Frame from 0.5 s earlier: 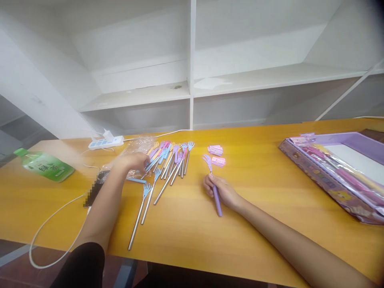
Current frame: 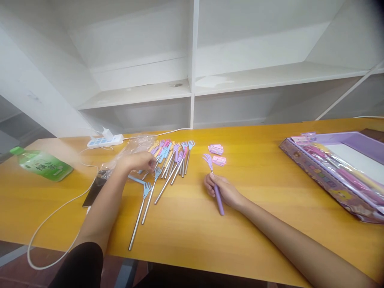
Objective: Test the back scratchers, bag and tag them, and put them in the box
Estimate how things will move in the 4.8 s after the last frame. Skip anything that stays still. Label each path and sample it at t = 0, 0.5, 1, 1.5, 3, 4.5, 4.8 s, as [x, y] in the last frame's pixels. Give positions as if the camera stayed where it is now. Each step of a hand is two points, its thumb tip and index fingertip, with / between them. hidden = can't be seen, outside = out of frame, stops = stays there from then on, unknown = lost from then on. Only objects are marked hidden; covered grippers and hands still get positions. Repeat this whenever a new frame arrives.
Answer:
purple back scratcher: [215, 184] [216, 187] [250, 165] [249, 163] [225, 181] stops
clear plastic bag: hidden [173, 182] [218, 155] [219, 157] [200, 180] [200, 174] [199, 178]
left hand: [152, 171]/[151, 171] [201, 183]/[199, 181] [170, 181]/[169, 181] [184, 186]/[177, 187] [206, 184]/[203, 178] [203, 186]/[199, 158] [206, 194]/[202, 171]
right hand: [210, 173]/[213, 186] [202, 184]/[201, 182] [239, 154]/[242, 161] [242, 152]/[242, 157] [210, 177]/[209, 170] [215, 180]/[218, 180] [215, 181]/[216, 182]

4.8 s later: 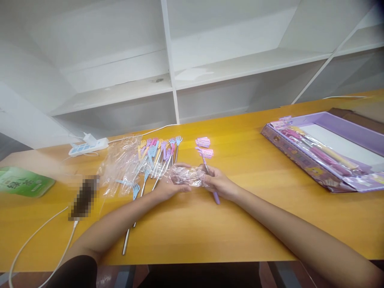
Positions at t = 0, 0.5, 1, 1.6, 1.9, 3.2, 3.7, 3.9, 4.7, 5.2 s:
purple back scratcher: [209, 176] [210, 174] [211, 171] [212, 168] [211, 168] [199, 175] [190, 163] [187, 165] [171, 166] [171, 165]
clear plastic bag: [186, 175] [181, 176] [176, 169] [173, 168] [175, 168] [180, 173] [170, 163] [169, 163] [163, 162] [165, 158]
left hand: [193, 190]/[189, 168] [192, 185]/[190, 168] [183, 171]/[179, 163] [181, 170]/[176, 159] [183, 171]/[177, 161] [188, 176]/[186, 166] [178, 165]/[174, 162] [180, 166]/[175, 165] [184, 171]/[177, 164] [196, 188]/[190, 179]

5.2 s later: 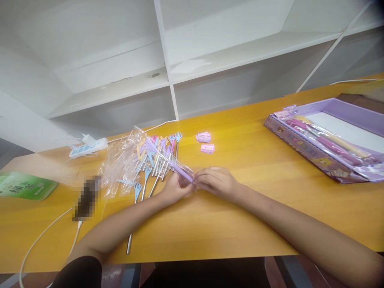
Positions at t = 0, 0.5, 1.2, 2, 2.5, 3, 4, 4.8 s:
purple back scratcher: [171, 162] [176, 159] [175, 155] [178, 159] [180, 158] [181, 157] stops
clear plastic bag: [164, 156] [172, 151] [173, 152] [176, 157] [177, 154] [177, 151] [181, 153] [182, 151]
left hand: [198, 185]/[191, 176] [198, 189]/[197, 173] [185, 172]/[191, 175] [186, 171]/[194, 171] [190, 173]/[191, 170] [191, 175]/[194, 169] [189, 172]/[197, 175] [200, 187]/[197, 178]
right hand: [198, 184]/[195, 183] [195, 185]/[192, 177] [202, 184]/[192, 183] [198, 180]/[190, 176] [196, 187]/[192, 186] [195, 185]/[195, 183] [193, 185]/[193, 180] [194, 182]/[193, 176]

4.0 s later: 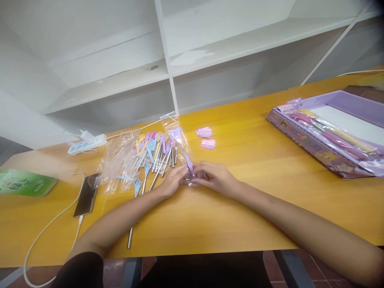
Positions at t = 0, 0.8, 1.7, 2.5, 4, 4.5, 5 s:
purple back scratcher: [184, 154] [184, 152] [183, 153] [183, 154] [207, 205] stops
clear plastic bag: [181, 149] [182, 147] [180, 148] [181, 150] [205, 201] stops
left hand: [189, 168]/[197, 171] [200, 183]/[197, 174] [199, 177]/[195, 169] [198, 176]/[195, 171] [188, 166]/[188, 156] [190, 168]/[194, 158] [190, 166]/[193, 162]
right hand: [194, 181]/[194, 176] [194, 178]/[193, 172] [200, 166]/[197, 158] [195, 171]/[201, 174] [194, 187]/[198, 186] stops

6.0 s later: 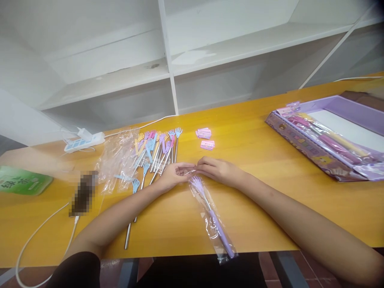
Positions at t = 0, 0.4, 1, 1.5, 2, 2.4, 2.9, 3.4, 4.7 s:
purple back scratcher: [212, 214] [214, 221] [205, 225] [205, 223] [206, 224] [206, 224] [206, 225] [206, 226] [204, 221]
clear plastic bag: [211, 214] [212, 219] [204, 220] [204, 219] [204, 219] [205, 220] [205, 220] [205, 221] [203, 217]
pink paper tag: [208, 145] [208, 145] [208, 145] [208, 145] [206, 145] [208, 146] [209, 145] [207, 143] [197, 158]
left hand: [195, 177]/[196, 167] [197, 182]/[199, 171] [195, 180]/[193, 168] [191, 180]/[200, 167] [191, 179]/[201, 167] [192, 179]/[201, 167] [193, 178]/[201, 167] [194, 178]/[202, 167] [187, 169]/[195, 160]
right hand: [199, 173]/[195, 170] [199, 172]/[198, 172] [198, 161]/[201, 160] [208, 150]/[205, 151] [209, 149]/[206, 148] [207, 149]/[207, 145] [213, 144]/[211, 141] [212, 143]/[213, 144] [201, 158]/[201, 153]

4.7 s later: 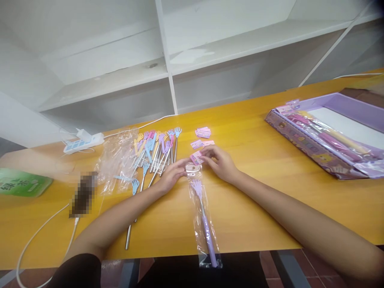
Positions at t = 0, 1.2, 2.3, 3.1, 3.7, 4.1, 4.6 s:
pink paper tag: [197, 158] [194, 168] [192, 168] [195, 169] [193, 172] stops
left hand: [186, 169]/[195, 159] [183, 167]/[195, 160] [182, 166]/[191, 156] [193, 170]/[191, 156] [192, 168]/[191, 167] [187, 169]/[191, 169] [194, 171]/[184, 171]
right hand: [201, 157]/[201, 152] [202, 166]/[194, 166] [205, 164]/[197, 165] [198, 162]/[197, 156] [197, 166]/[196, 167] [198, 169]/[197, 171] [198, 165]/[204, 168]

